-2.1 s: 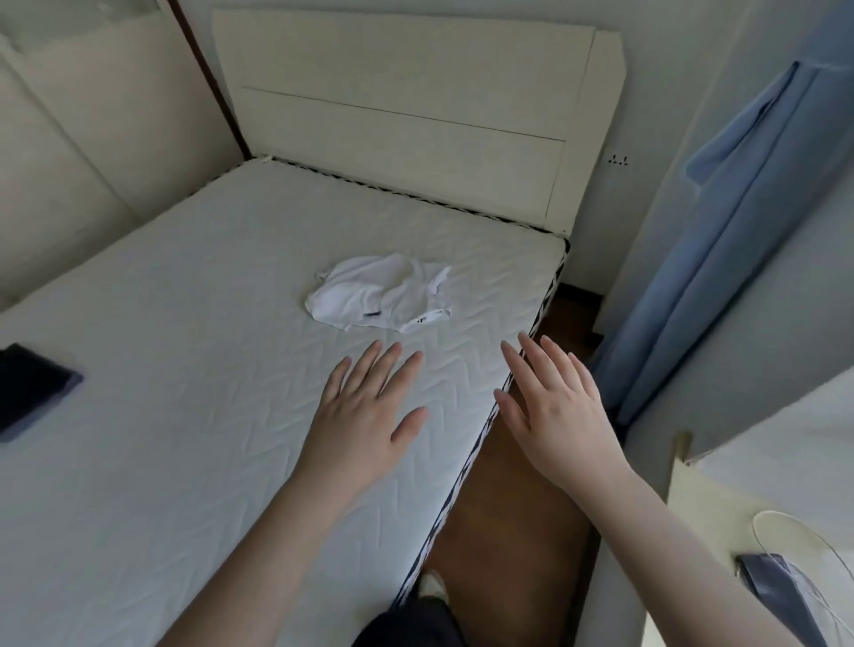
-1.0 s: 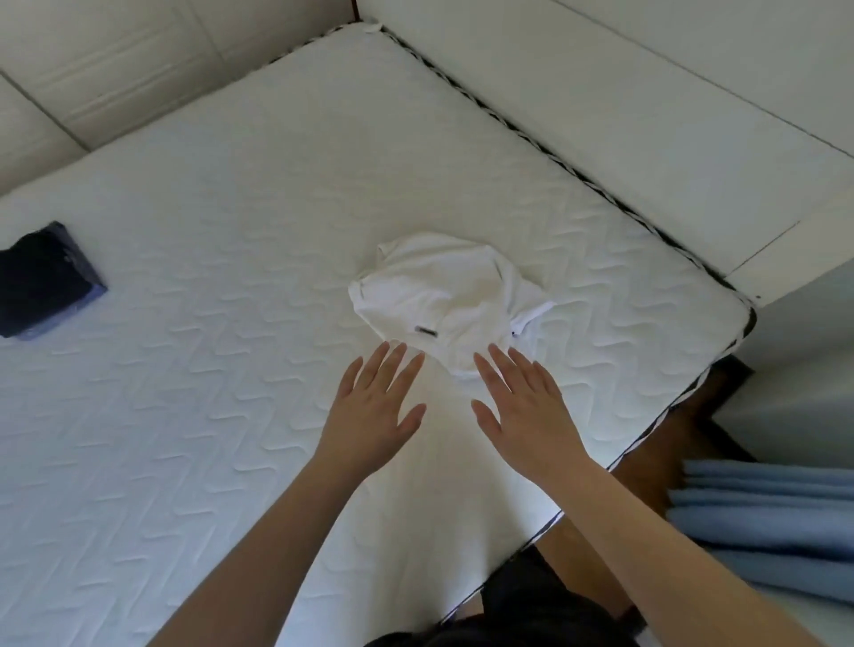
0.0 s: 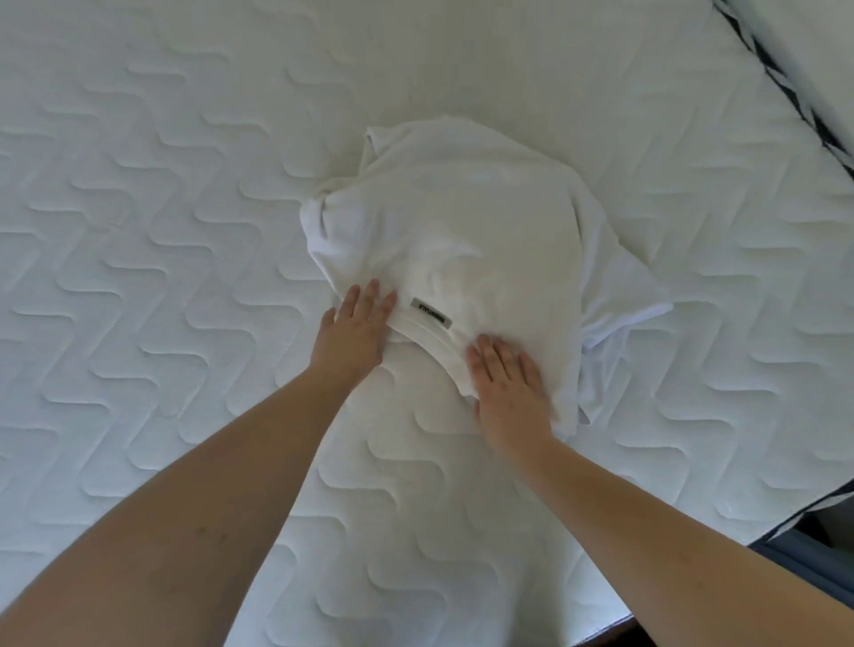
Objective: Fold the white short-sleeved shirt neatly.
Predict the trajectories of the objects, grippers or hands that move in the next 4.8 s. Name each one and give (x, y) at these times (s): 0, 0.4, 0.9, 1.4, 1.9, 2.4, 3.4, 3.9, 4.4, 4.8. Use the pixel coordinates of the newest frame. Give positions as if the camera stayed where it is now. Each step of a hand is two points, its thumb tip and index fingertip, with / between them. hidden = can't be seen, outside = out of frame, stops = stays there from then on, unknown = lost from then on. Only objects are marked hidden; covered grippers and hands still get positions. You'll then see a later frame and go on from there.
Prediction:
white short-sleeved shirt with black lettering: (474, 247) (467, 260) (437, 362) outside hidden hidden hidden hidden hidden hidden
left hand: (373, 338)/(386, 287) (364, 360)/(376, 347) (264, 535)/(267, 529) unknown
right hand: (478, 388)/(474, 341) (478, 391)/(477, 376) (534, 521)/(529, 515) unknown

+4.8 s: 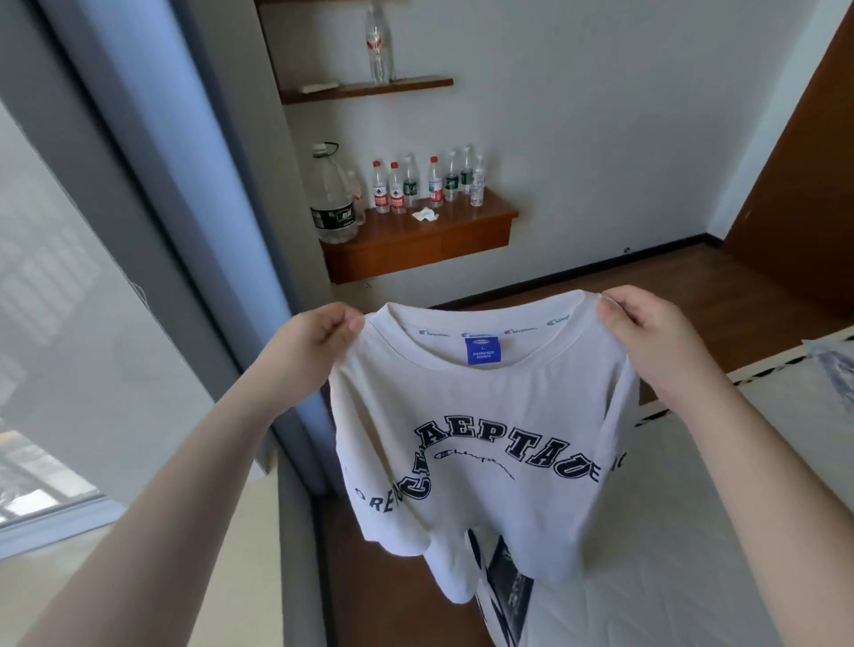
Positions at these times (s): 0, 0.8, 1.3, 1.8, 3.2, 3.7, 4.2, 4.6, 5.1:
white short-sleeved shirt with black lettering: (483, 454) (403, 338) (433, 281) (440, 230) (569, 199) (616, 183) (662, 178) (735, 183) (843, 195)
left hand: (355, 316)/(358, 340) (349, 254)/(349, 247) (383, 204)/(386, 201) (413, 171)/(413, 171) (573, 153)/(570, 156) (628, 143)/(628, 147) (713, 110)/(716, 119) (834, 99)/(837, 105) outside
right hand: (598, 302)/(586, 311) (504, 235)/(498, 228) (515, 222)/(508, 217) (521, 189)/(513, 189) (659, 152)/(648, 146) (718, 152)/(707, 147) (769, 158)/(757, 160) outside outside

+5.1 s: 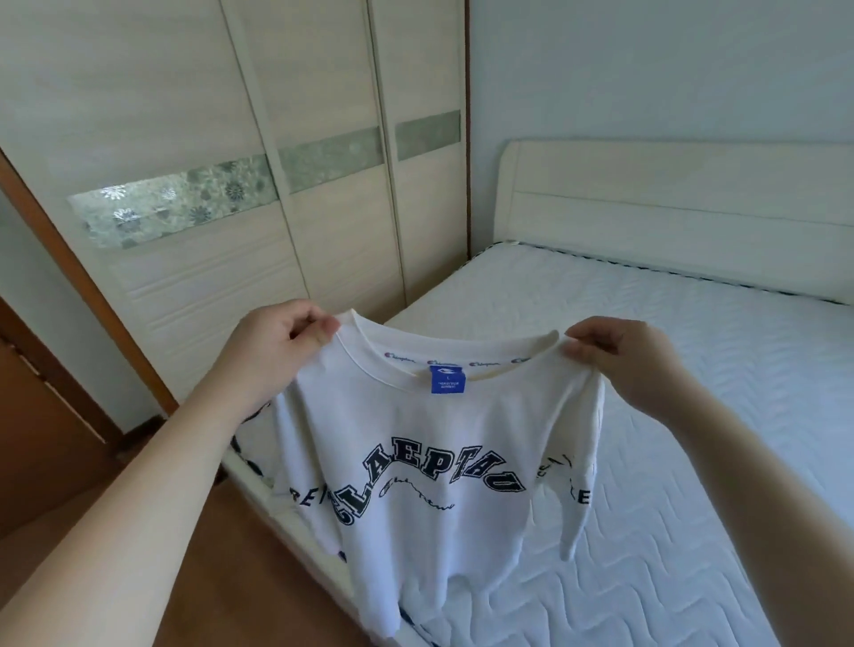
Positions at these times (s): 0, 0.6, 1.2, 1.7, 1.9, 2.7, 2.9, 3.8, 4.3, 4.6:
white short-sleeved shirt with black lettering: (434, 480) (419, 393) (471, 417) (502, 428) (507, 427) (502, 453) (500, 453) (493, 448) (527, 539) (570, 611)
left hand: (335, 321)/(339, 332) (421, 297)/(427, 293) (516, 348)/(524, 346) (557, 328)/(560, 328) (559, 333)/(574, 335) (550, 346)/(546, 360) (522, 333)/(502, 345) (478, 297)/(470, 301) (505, 311)/(508, 317) (524, 358)/(523, 355)
right hand: (561, 346)/(562, 346) (516, 302)/(505, 290) (533, 305)/(525, 303) (548, 373)/(546, 356) (558, 367)/(558, 360) (577, 358)/(563, 372) (614, 360)/(597, 370) (725, 418)/(721, 415) outside/(838, 527) outside

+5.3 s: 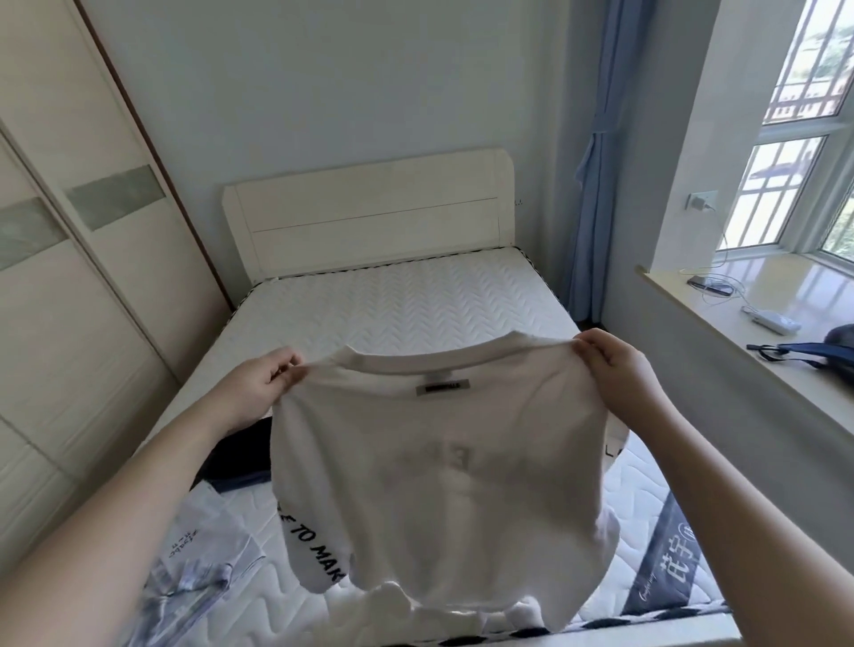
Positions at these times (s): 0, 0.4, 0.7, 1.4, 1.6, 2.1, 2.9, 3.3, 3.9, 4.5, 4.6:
white short-sleeved shirt with black lettering: (447, 487) (432, 480) (396, 476) (366, 450) (373, 447) (404, 431) (416, 449) (420, 469) stops
left hand: (308, 365)/(305, 381) (280, 361)/(267, 375) (283, 370)/(274, 384) (310, 381)/(300, 388) (318, 385)/(312, 389) (343, 374)/(340, 377) (367, 381)/(364, 378) (405, 453)/(408, 436) (407, 561)/(406, 543) (360, 592)/(363, 567) (352, 593)/(354, 568)
right hand: (576, 340)/(568, 350) (570, 334)/(565, 338) (527, 347)/(523, 354) (472, 369)/(466, 372) (467, 368)/(464, 373) (464, 361)/(464, 366) (451, 375)/(454, 365) (432, 443)/(432, 428) (445, 558)/(445, 531) (491, 580)/(494, 542) (499, 579)/(502, 541)

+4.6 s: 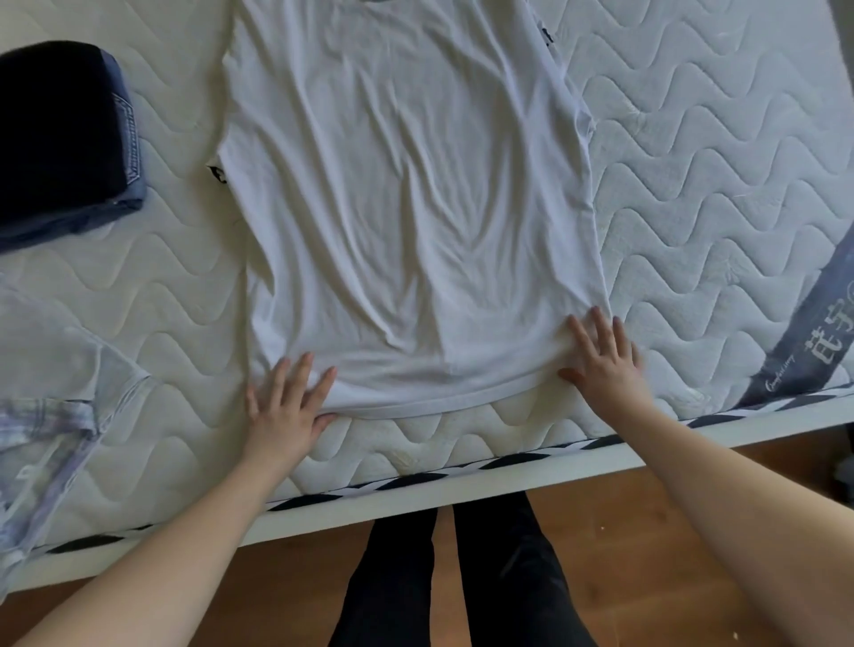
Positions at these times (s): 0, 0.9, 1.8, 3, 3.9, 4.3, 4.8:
white short-sleeved shirt with black lettering: (416, 197) (423, 195) (428, 207) outside outside outside outside
left hand: (332, 415)/(325, 374) (270, 400)/(259, 393) (184, 432)/(190, 410) unknown
right hand: (563, 372)/(573, 319) (646, 356)/(634, 336) (713, 362)/(694, 351) unknown

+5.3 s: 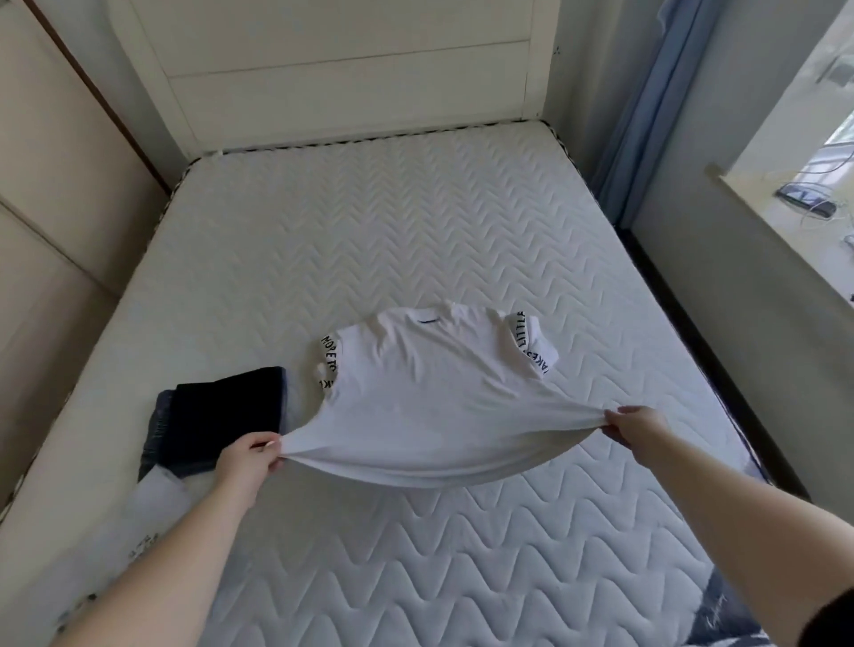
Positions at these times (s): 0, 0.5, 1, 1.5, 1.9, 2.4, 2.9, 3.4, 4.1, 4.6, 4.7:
white short-sleeved shirt with black lettering: (438, 398) (443, 436) (442, 446) (444, 459) (444, 469) (445, 467) (445, 467) (445, 467) (442, 459) (426, 456) (429, 455)
left hand: (277, 446)/(278, 440) (296, 560)/(296, 562) (298, 601)/(300, 600) (299, 628)/(300, 632) (297, 646)/outside (309, 643)/(292, 628) (396, 584)/(396, 540) (370, 530)/(376, 518) (320, 416)/(314, 417) (294, 436)/(287, 430) (301, 432)/(289, 424)
right hand: (605, 412)/(612, 414) (610, 515)/(610, 522) (606, 565)/(609, 565) (609, 596)/(615, 596) (611, 611)/(613, 611) (607, 608)/(626, 592) (495, 559)/(495, 524) (454, 494)/(457, 483) (355, 433)/(356, 413) (342, 409)/(346, 395) (343, 409)/(346, 397)

